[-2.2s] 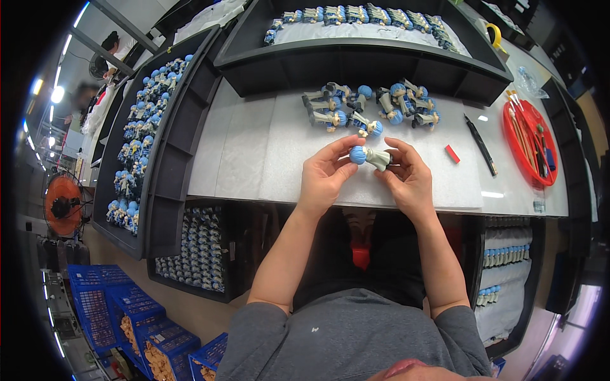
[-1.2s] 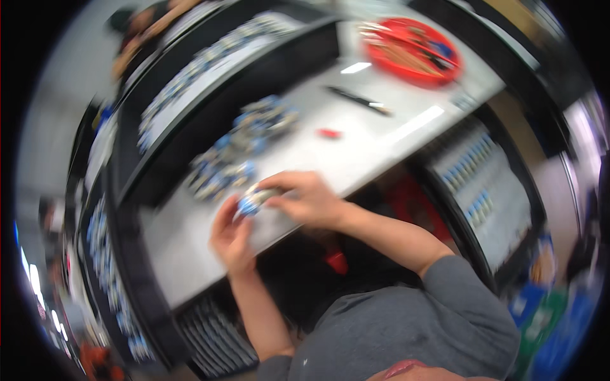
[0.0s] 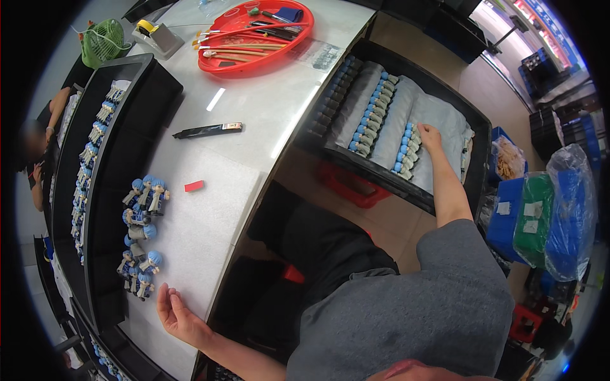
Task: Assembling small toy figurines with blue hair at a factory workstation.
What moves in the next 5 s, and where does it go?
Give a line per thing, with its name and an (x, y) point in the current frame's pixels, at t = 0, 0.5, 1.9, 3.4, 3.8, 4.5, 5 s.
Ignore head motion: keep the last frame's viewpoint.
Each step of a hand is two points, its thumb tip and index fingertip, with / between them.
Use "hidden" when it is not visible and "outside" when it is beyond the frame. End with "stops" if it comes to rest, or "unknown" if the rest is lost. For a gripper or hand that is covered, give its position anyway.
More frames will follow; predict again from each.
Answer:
blue-haired toy figurine: (416, 129) (417, 130) (225, 251) (188, 275) (189, 275) (190, 258) (414, 121)
small red block: (194, 186) (194, 186) (194, 186) (205, 236) (202, 200) (196, 196) (196, 196)
right hand: (418, 127)/(420, 126) (421, 137)/(424, 133) (255, 219)/(253, 208) (211, 227)/(196, 228) (200, 193)/(193, 189) (221, 247)/(214, 235) (416, 122)/(418, 116)

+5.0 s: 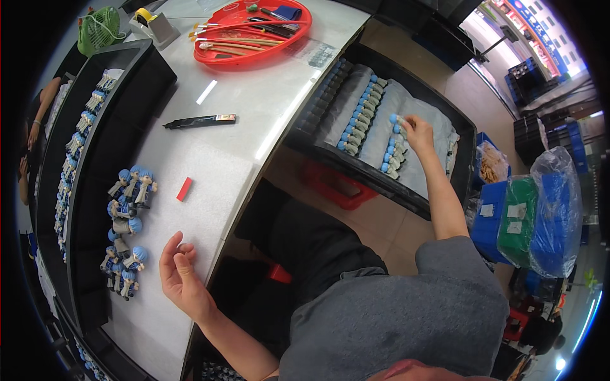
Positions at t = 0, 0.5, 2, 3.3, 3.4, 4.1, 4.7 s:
blue-haired toy figurine: (400, 122) (401, 134) (401, 129) stops
blue-haired toy figurine: (128, 283) (128, 283) (140, 291) (149, 293) (149, 294) (149, 300) (149, 307)
left hand: (176, 253)/(175, 237) (177, 254)/(175, 238) (136, 286)/(128, 277) (157, 292)/(140, 280) (157, 292)/(140, 279) (156, 295)/(141, 280) (162, 294)/(148, 288)
right hand: (402, 123)/(403, 117) (403, 139)/(404, 135) (170, 283)/(152, 270) (175, 280)/(148, 254) (175, 279)/(148, 255) (175, 280)/(146, 259) (177, 282)/(150, 263)

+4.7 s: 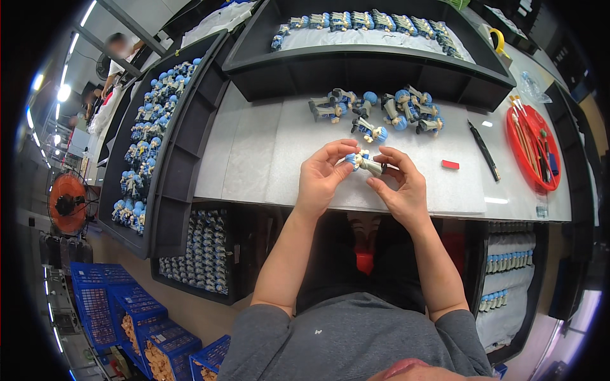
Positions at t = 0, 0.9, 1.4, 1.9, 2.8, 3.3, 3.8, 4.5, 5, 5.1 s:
blue-haired toy figurine: (363, 163) (543, 254) (502, 301) hidden hidden hidden (509, 295) stops
blue-haired toy figurine: (370, 130) (370, 130) (370, 130) (370, 130) (381, 125) (364, 163) (371, 169) (362, 158) (369, 164) (368, 162)
left hand: (352, 167)/(355, 152) (327, 160)/(331, 143) (330, 158)/(332, 141) (359, 167)/(361, 152) (375, 141)/(380, 126) (379, 173)/(365, 150) (377, 180)/(372, 153) (344, 145)/(358, 137) (363, 160)/(366, 147) (362, 162)/(363, 143)
right hand: (371, 180)/(380, 149) (540, 258)/(545, 256) (504, 301)/(507, 301) (535, 258)/(540, 253) (387, 164)/(388, 148) (381, 172)/(384, 156) (380, 176)/(378, 158) (372, 178)/(377, 155) (381, 180)/(388, 148) (383, 181)/(391, 143)

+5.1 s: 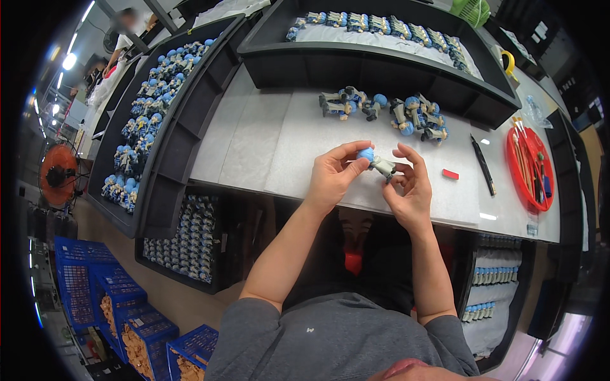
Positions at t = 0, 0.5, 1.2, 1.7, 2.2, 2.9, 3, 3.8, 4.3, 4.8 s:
blue-haired toy figurine: (376, 162) (368, 163) (522, 280) (487, 307) hidden hidden hidden (496, 308) stops
blue-haired toy figurine: (375, 106) (375, 106) (375, 106) (375, 106) (375, 106) (408, 146) (406, 143) (367, 159) (368, 160) (362, 161)
left hand: (368, 162)/(370, 144) (358, 171)/(359, 142) (334, 156)/(339, 140) (329, 157)/(331, 142) (377, 139)/(383, 125) (396, 172)/(399, 159) (385, 161)/(383, 150) (354, 148)/(360, 138) (356, 161)/(358, 144) (349, 166)/(349, 137)
right hand: (385, 184)/(398, 147) (376, 183)/(392, 146) (519, 282)/(526, 281) (490, 307)/(492, 306) (516, 263)/(522, 256) (403, 169)/(408, 147) (395, 164)/(398, 145) (372, 177)/(372, 159) (383, 179)/(394, 143) (380, 184)/(390, 144)

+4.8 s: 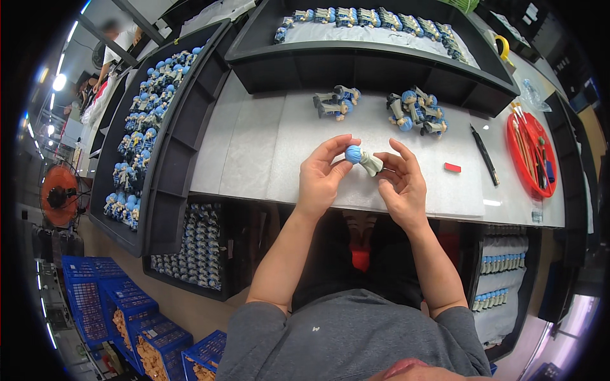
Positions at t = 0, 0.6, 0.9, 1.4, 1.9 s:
blue-haired toy figurine: (364, 159) (474, 181) (528, 281) (503, 296) hidden
left hand: (352, 165)/(350, 136) (335, 158)/(339, 140) (331, 158)/(334, 144) (329, 159)/(329, 145) (358, 169)/(363, 160)
right hand: (384, 182)/(392, 141) (487, 198)/(499, 183) (523, 282)/(527, 282) (503, 297)/(503, 298) (525, 226)/(535, 216)

